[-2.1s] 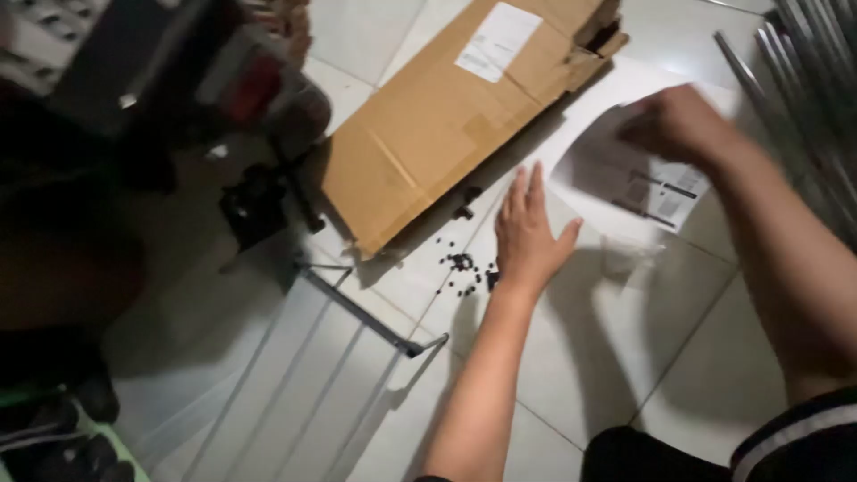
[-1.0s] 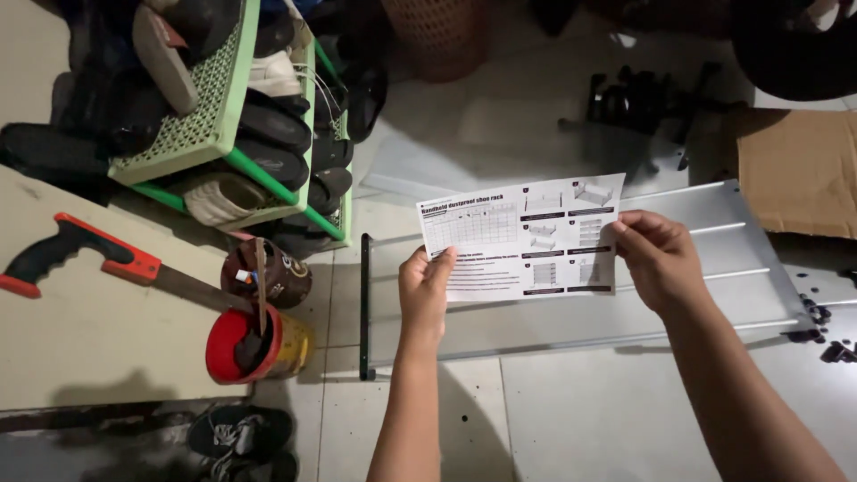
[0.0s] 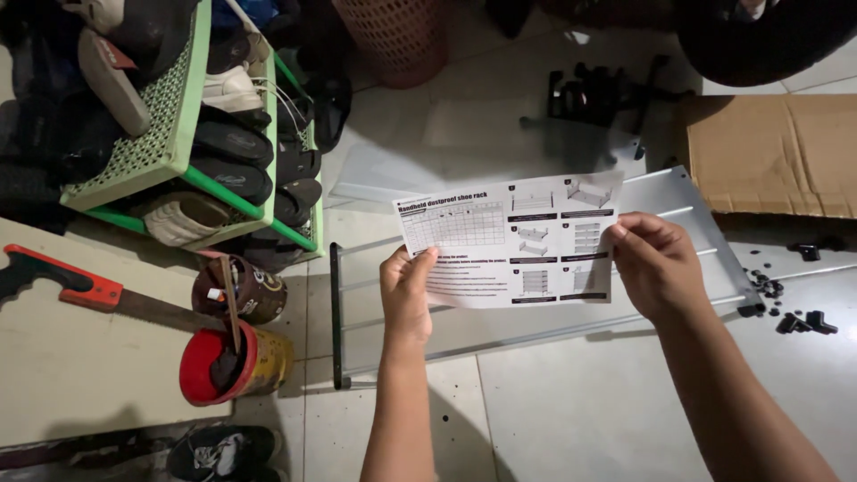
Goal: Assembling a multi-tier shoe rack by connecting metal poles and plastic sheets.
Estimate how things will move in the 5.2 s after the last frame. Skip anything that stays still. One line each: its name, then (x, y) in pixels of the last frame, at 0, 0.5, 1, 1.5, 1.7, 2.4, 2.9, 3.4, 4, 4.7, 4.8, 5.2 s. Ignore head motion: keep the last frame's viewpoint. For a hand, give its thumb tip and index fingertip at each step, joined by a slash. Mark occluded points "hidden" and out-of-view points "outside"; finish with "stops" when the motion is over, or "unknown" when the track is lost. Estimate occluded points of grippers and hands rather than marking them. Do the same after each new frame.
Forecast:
white instruction sheet: (509, 242) (520, 245) (523, 245) (515, 241) (515, 239) (520, 237) (521, 238) (523, 237) (532, 235) outside outside outside
left hand: (431, 251)/(440, 248) (439, 250)/(447, 247) (443, 250)/(454, 249) (443, 249)/(450, 242) (443, 248)/(450, 240) (447, 246)/(455, 244) (448, 246)/(457, 242) (452, 245)/(459, 244) (462, 243)/(470, 238) (675, 300)/(675, 257) (706, 303)/(710, 256) (725, 316)/(729, 269)
right hand: (622, 230)/(612, 227) (641, 235)/(631, 232) (647, 236)/(639, 232) (636, 236)/(627, 229) (631, 237)/(623, 225) (632, 235)/(626, 226) (634, 236)/(627, 228) (635, 236)/(628, 228) (642, 236)/(636, 228) outside outside outside

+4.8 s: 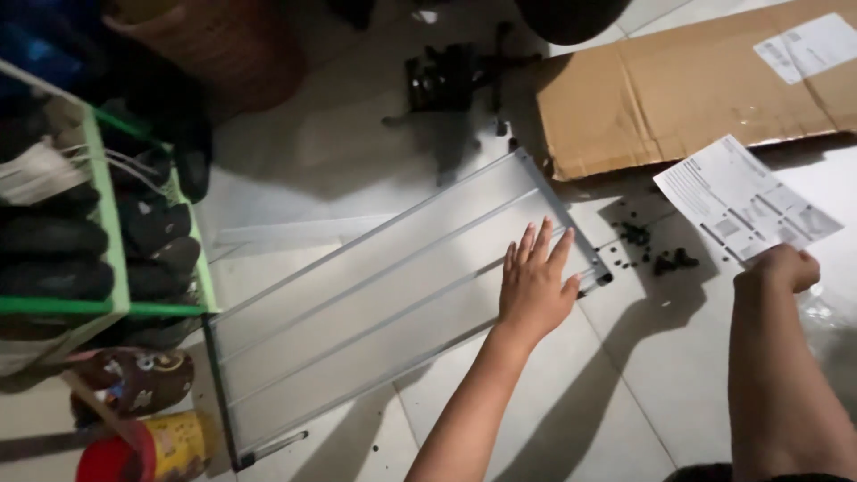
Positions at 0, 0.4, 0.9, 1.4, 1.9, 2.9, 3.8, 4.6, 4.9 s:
white instruction sheet: (743, 204) (724, 226) (725, 223) (744, 246) stops
long cardboard box: (703, 87) (703, 87) (703, 87) (703, 87) (698, 104) (669, 118) (627, 126) stops
short metal pole: hidden hidden hidden hidden hidden hidden (544, 102) (525, 103) (497, 113)
left hand: (575, 276)/(567, 231) (599, 280)/(592, 235) (599, 262)/(588, 227) (605, 271)/(591, 248) (606, 170)/(602, 125) (581, 161)/(590, 150) (558, 211)/(520, 173) (558, 211)/(524, 176) (561, 211)/(527, 175)
right hand: (784, 240)/(797, 236) (779, 244)/(814, 241) (754, 248)/(780, 235) (630, 177)/(631, 177) (673, 109)/(668, 121) (635, 181)/(637, 170) (569, 68)/(567, 95) (547, 65)/(551, 90) (504, 82)/(508, 98)

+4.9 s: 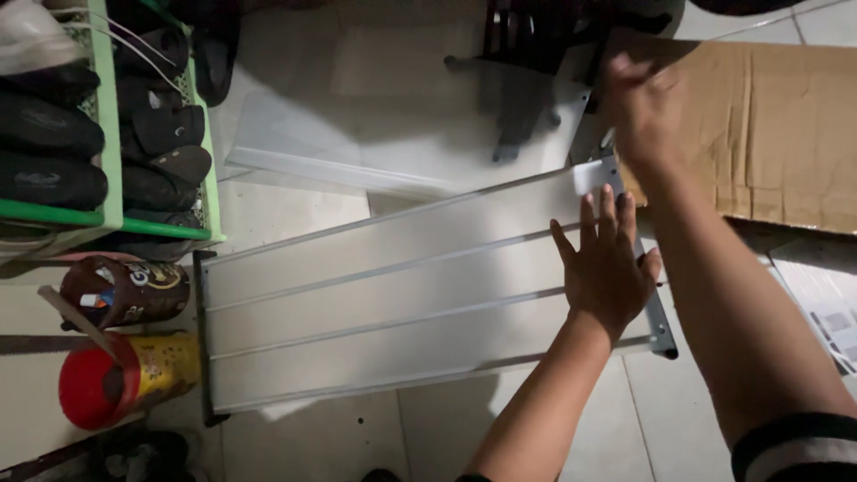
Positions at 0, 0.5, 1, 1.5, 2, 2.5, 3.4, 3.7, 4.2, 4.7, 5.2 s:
long cardboard box: (757, 134) (757, 134) (757, 134) (757, 134) (814, 134) (799, 161) (792, 168) (788, 165) (785, 160) outside outside
rack shelf with translucent panel: (428, 292) (422, 301) (422, 307) (418, 310) (385, 309) stops
short metal pole: (627, 118) (624, 102) (611, 98) (629, 121) stops
left hand: (652, 248)/(624, 192) (610, 158)/(582, 172) (603, 166)/(578, 175) (616, 156)/(578, 157) (746, 193)/(772, 160) (740, 171)/(757, 172) (751, 181)/(766, 176) (753, 184)/(768, 179) (753, 176)/(768, 173) (728, 180)/(765, 157) (682, 293)/(672, 298)
right hand: (638, 57)/(636, 81) (611, 67)/(614, 111) (592, 97)/(610, 129) (613, 156)/(624, 134) outside outside/(843, 158) (819, 162)/(831, 137) outside (841, 192)/(847, 170) outside (810, 251)/(767, 262)

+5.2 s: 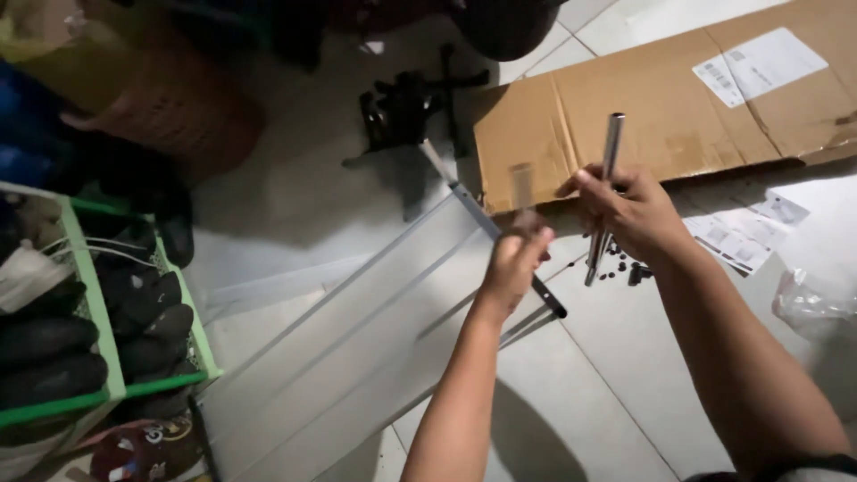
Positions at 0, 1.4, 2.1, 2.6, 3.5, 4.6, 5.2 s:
rack shelf with translucent panel: (368, 359) (382, 344) (377, 338) (380, 350) (377, 360) (327, 399) (282, 405)
short metal pole: (605, 194) (656, 280) (610, 288) (603, 296) (600, 280) hidden hidden
short metal pole: hidden (578, 256) (568, 250) (569, 250) (568, 247) (187, 410) (165, 382)
short metal pole: hidden (597, 254) (585, 252) (585, 251) (585, 245) (242, 377) (218, 409)
left hand: (551, 241)/(549, 248) (588, 281)/(561, 265) (585, 285)/(556, 273) (580, 276)/(554, 270) (579, 272)/(559, 262) (257, 400)/(264, 388) (223, 414)/(230, 399)
right hand: (582, 178)/(569, 196) (656, 251)/(654, 285) (591, 271)/(603, 303) (579, 278)/(589, 303) (591, 262)/(616, 286) (218, 352)/(214, 356) (173, 318)/(197, 335)

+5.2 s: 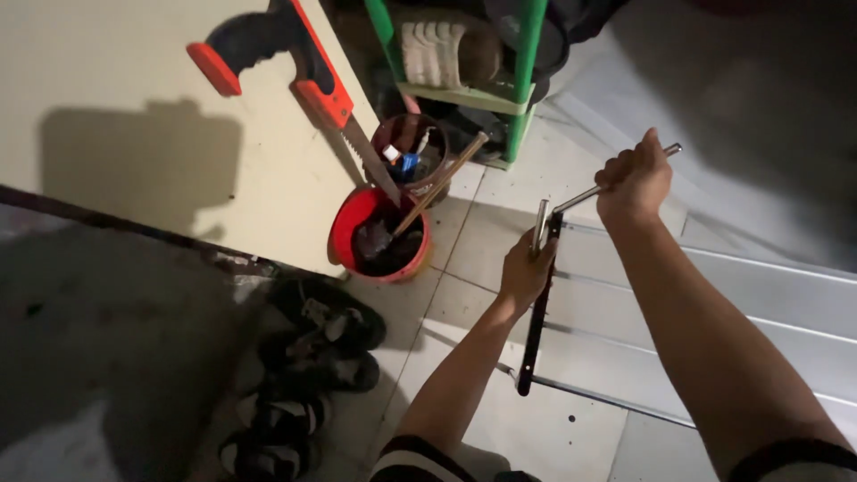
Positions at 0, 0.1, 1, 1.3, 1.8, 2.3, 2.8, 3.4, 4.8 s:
rack shelf with translucent panel: (710, 328) (705, 331) (701, 318) (700, 343) (692, 315) (711, 341) (726, 345) (718, 320) (740, 330)
short metal pole: (619, 179) (621, 178) (601, 189) (588, 180) (591, 185) (596, 177) (603, 161) stops
short metal pole: (540, 228) (543, 227) (560, 229) (552, 233) (553, 221) (562, 222) (617, 270) (599, 334) (562, 362)
left hand: (555, 241)/(549, 230) (557, 239)/(551, 234) (572, 245)/(559, 258) (563, 246)/(556, 249) (573, 236)/(568, 246) (573, 234)/(568, 217) (576, 306)/(564, 278) (534, 320)/(551, 336) (546, 329)/(563, 338)
right hand: (655, 128)/(647, 165) (651, 126)/(643, 161) (586, 166)/(591, 196) (572, 161)/(575, 184) (579, 161)/(600, 193) (584, 158)/(597, 169) (592, 273)/(569, 266) (592, 317)/(598, 350) (539, 371)/(552, 373)

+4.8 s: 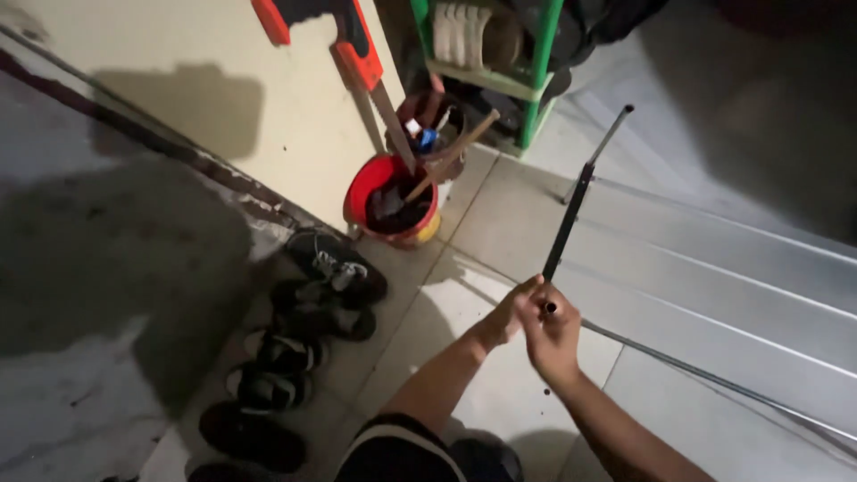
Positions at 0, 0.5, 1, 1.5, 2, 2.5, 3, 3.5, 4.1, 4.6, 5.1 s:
rack shelf with translucent panel: (710, 288) (735, 306) (768, 306) (788, 317) (798, 323) (794, 321) (786, 311) (759, 302) (752, 300) (790, 322) (783, 326)
short metal pole: (548, 309) (562, 319) (561, 298) stops
left hand: (539, 285)/(554, 299) (548, 285)/(562, 312) (544, 267)/(553, 278) (567, 263)/(564, 260) (563, 256)/(567, 257) (558, 283)/(561, 270) (551, 285)/(554, 270) (552, 282)/(557, 269) (542, 240)/(532, 224) (551, 254)/(537, 230) (544, 249)/(536, 227)
right hand: (525, 308)/(537, 313) (535, 312)/(544, 330) (620, 289)/(666, 244) (601, 343)/(636, 268) (605, 329)/(615, 280) (606, 331)/(617, 281) (570, 299)/(570, 287) (568, 296)/(568, 292) (728, 264)/(768, 242) (694, 276)/(741, 243) (838, 306)/outside

